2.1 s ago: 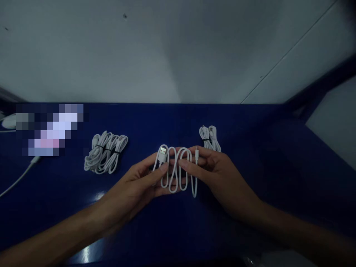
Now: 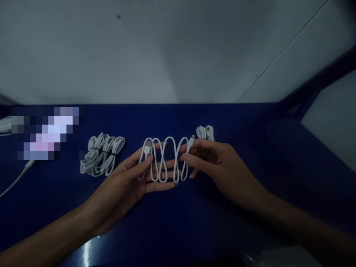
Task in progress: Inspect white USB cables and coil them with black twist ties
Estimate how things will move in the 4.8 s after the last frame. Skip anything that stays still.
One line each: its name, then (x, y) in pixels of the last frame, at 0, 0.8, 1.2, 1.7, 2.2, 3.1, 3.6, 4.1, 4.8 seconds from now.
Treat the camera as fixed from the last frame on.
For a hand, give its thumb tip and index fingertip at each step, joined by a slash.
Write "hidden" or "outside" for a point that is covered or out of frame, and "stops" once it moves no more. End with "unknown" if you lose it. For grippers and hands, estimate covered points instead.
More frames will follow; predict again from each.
left hand: (154, 155)/(165, 146) (153, 155)/(165, 147) (151, 152)/(164, 146) (151, 151)/(165, 145) (154, 154)/(168, 145) (151, 151)/(165, 149) (161, 163)/(169, 153) (159, 160)/(164, 147) (157, 159)/(164, 147)
right hand: (181, 155)/(178, 158) (181, 149)/(178, 153) (185, 146)/(181, 148) (183, 149)/(181, 152) (181, 153)/(179, 154) (183, 147)/(183, 149) (183, 151)/(182, 151) (181, 153)/(181, 153) (180, 152)/(180, 152)

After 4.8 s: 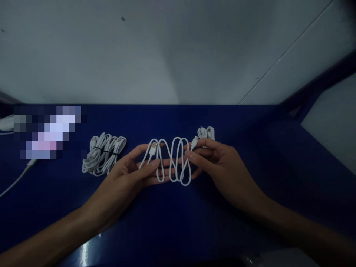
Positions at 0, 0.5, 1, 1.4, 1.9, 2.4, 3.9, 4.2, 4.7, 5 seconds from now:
left hand: (159, 159)/(165, 147) (145, 145)/(163, 145) (142, 144)/(161, 144) (142, 144)/(160, 147) (142, 145)/(159, 145) (141, 144)/(159, 144) (140, 144)/(157, 141) (140, 143)/(157, 142) (140, 144)/(157, 142) (141, 145)/(158, 145)

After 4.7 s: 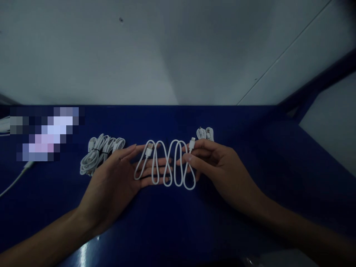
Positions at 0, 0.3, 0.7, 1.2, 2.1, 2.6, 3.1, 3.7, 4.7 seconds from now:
left hand: (138, 145)/(156, 143) (140, 146)/(157, 146) (153, 160)/(158, 151) (151, 158)/(160, 152) (145, 151)/(159, 147) (153, 158)/(165, 146) (149, 152)/(162, 143) (147, 149)/(159, 138) (144, 147)/(155, 137)

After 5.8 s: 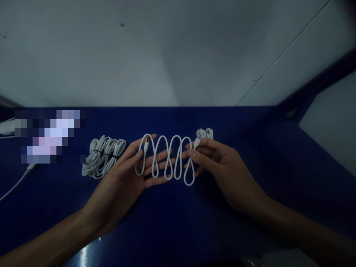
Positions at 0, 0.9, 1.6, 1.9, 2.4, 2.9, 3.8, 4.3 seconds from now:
white USB cable: (166, 158) (166, 155) (168, 163) (170, 170) (170, 174) (171, 172) (178, 189) (183, 191)
left hand: (144, 150)/(155, 136) (143, 149)/(153, 135) (149, 152)/(168, 143) (154, 157)/(176, 150) (160, 162)/(183, 164) (169, 174)/(179, 154) (185, 192)/(184, 158) (182, 178)/(190, 209)
right hand: (186, 151)/(184, 152) (190, 147)/(186, 147) (179, 162)/(181, 159) (177, 169)/(180, 164) (173, 173)/(181, 168) (175, 171)/(182, 156) (185, 173)/(187, 191) (186, 172)/(194, 193)

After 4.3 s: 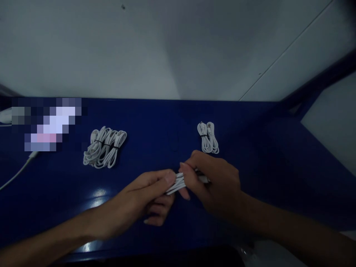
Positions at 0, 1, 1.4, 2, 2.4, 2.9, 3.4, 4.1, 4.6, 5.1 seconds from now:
white USB cable: (179, 182) (175, 179) (173, 183) (171, 162) (169, 161) (172, 164) (175, 185) hidden hidden (176, 191)
left hand: (178, 170)/(185, 198) (171, 165)/(178, 200) (176, 169)/(180, 206) (165, 163)/(161, 186) (167, 163)/(161, 184) (170, 164)/(161, 188) (178, 173)/(169, 202) (177, 178)/(174, 209) (183, 184)/(178, 213) (180, 181)/(177, 205)
right hand: (183, 164)/(189, 184) (183, 165)/(180, 178) (175, 169)/(173, 173) (177, 161)/(180, 146) (177, 158)/(183, 142) (184, 157)/(176, 154) (181, 163)/(185, 184) (174, 173)/(180, 184) (179, 173)/(185, 186) (175, 175)/(182, 183)

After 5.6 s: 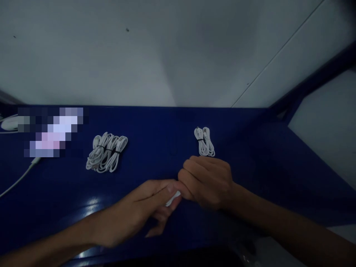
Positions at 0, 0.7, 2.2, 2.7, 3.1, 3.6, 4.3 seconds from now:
white USB cable: (174, 197) (147, 144) (167, 167) (169, 163) (162, 162) (167, 172) (184, 206)
black twist tie: hidden hidden (161, 167) (159, 167) (158, 167) (161, 178) (172, 203)
left hand: (183, 184)/(170, 211) (153, 148)/(144, 170) (161, 169)/(155, 198) (161, 168)/(148, 198) (155, 162)/(145, 190) (161, 164)/(139, 198) (181, 201)/(149, 221)
right hand: (175, 182)/(183, 185) (173, 153)/(176, 150) (161, 168)/(178, 135) (159, 172)/(165, 176) (162, 170)/(164, 174) (165, 186)/(167, 179) (166, 198)/(153, 194)

